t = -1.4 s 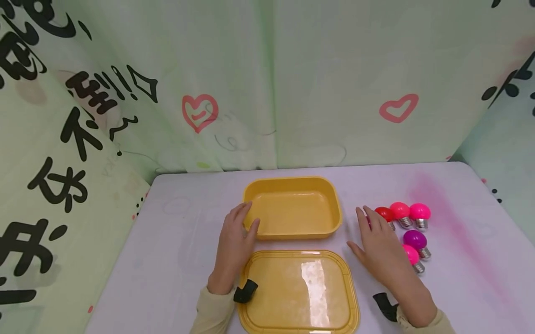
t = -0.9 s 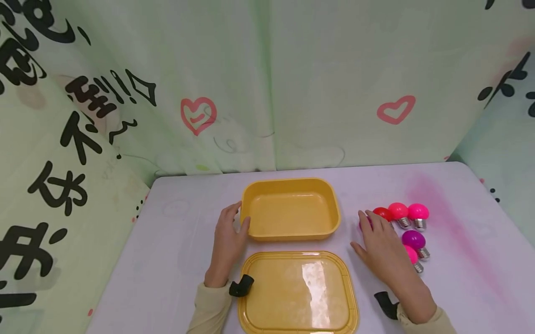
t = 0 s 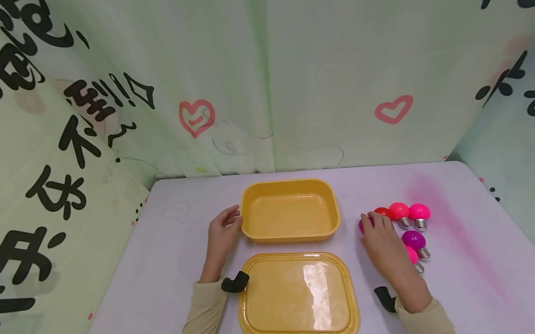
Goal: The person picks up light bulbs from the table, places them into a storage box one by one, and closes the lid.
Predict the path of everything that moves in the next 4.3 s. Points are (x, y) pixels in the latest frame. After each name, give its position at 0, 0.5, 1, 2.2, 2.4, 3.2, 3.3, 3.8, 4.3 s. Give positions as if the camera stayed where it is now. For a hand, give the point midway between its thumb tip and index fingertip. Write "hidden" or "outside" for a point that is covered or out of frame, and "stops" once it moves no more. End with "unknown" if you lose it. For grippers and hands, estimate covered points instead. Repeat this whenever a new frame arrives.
purple light bulb: (363, 226) (362, 229) (358, 227) (333, 213) (324, 213) (293, 215) (289, 216) (280, 215) (272, 216)
right hand: (365, 230) (365, 232) (359, 228) (335, 212) (327, 212) (295, 214) (292, 214) (284, 214) (276, 214)

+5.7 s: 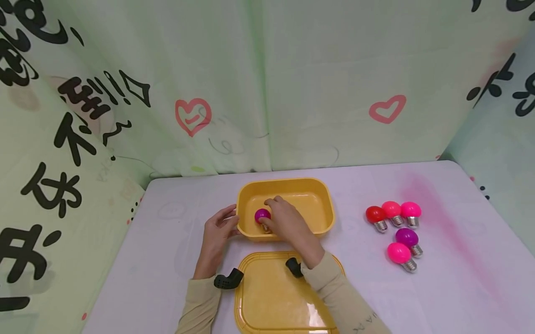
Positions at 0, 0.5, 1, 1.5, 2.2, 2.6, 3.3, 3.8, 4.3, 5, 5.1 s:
red light bulb: (376, 217) (376, 217) (376, 217) (376, 217) (376, 217) (376, 217) (372, 215) (370, 216) (363, 214) (343, 208) (340, 205)
right hand: (270, 211) (281, 212) (298, 210) (320, 210) (348, 208) (361, 209) (370, 211) (370, 216) (363, 213) (345, 206) (343, 204)

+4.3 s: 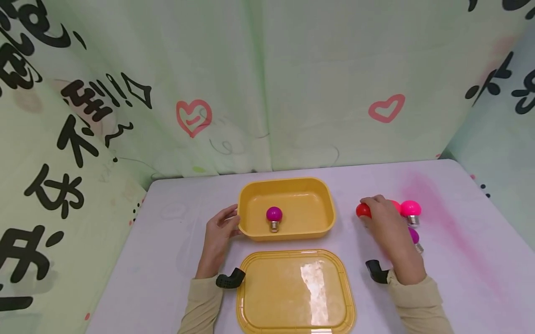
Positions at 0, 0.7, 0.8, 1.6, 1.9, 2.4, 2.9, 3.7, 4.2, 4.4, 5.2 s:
red light bulb: (364, 212) (344, 207) (340, 204) (319, 203) (313, 206) (308, 209) (307, 210) (319, 210) stops
right hand: (364, 212) (346, 205) (343, 203) (323, 202) (318, 204) (313, 207) (312, 208) (321, 206) (339, 211) (346, 214) (372, 230)

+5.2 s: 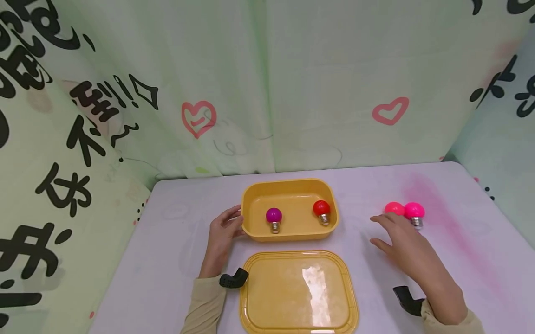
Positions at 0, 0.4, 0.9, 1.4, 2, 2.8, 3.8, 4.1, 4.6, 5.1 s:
pink light bulb: (406, 250) (406, 250) (402, 252) (401, 255) (392, 247) (361, 227) (336, 215) (326, 211) (316, 210) (309, 212)
right hand: (375, 231) (387, 238) (395, 250) (399, 255) (390, 249) (359, 228) (338, 216) (329, 212) (319, 209) (312, 210)

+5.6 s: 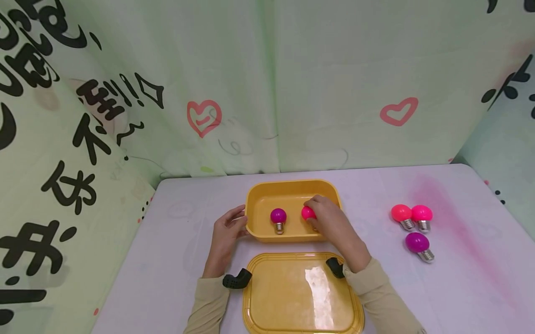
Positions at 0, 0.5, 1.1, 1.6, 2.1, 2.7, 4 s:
pink light bulb: (309, 215) (306, 215) (305, 217) (295, 230) stops
right hand: (313, 212) (310, 212) (310, 211) (319, 212) (334, 215) (358, 218) (402, 235)

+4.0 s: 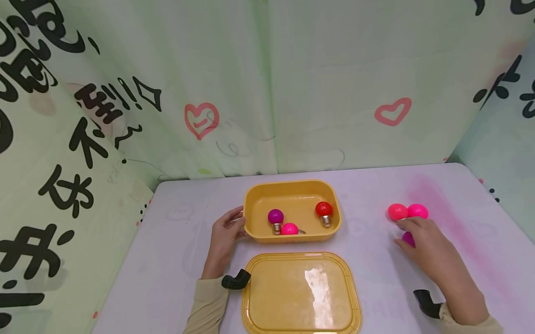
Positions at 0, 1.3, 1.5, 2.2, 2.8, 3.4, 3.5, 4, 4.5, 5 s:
purple light bulb: (410, 240) (407, 237) (401, 234) (373, 221) (351, 216) (336, 211) (332, 210) (319, 211) (308, 214) (306, 215)
right hand: (399, 234) (403, 237) (399, 234) (371, 222) (351, 216) (337, 212) (334, 211) (321, 211) (310, 214) (309, 216)

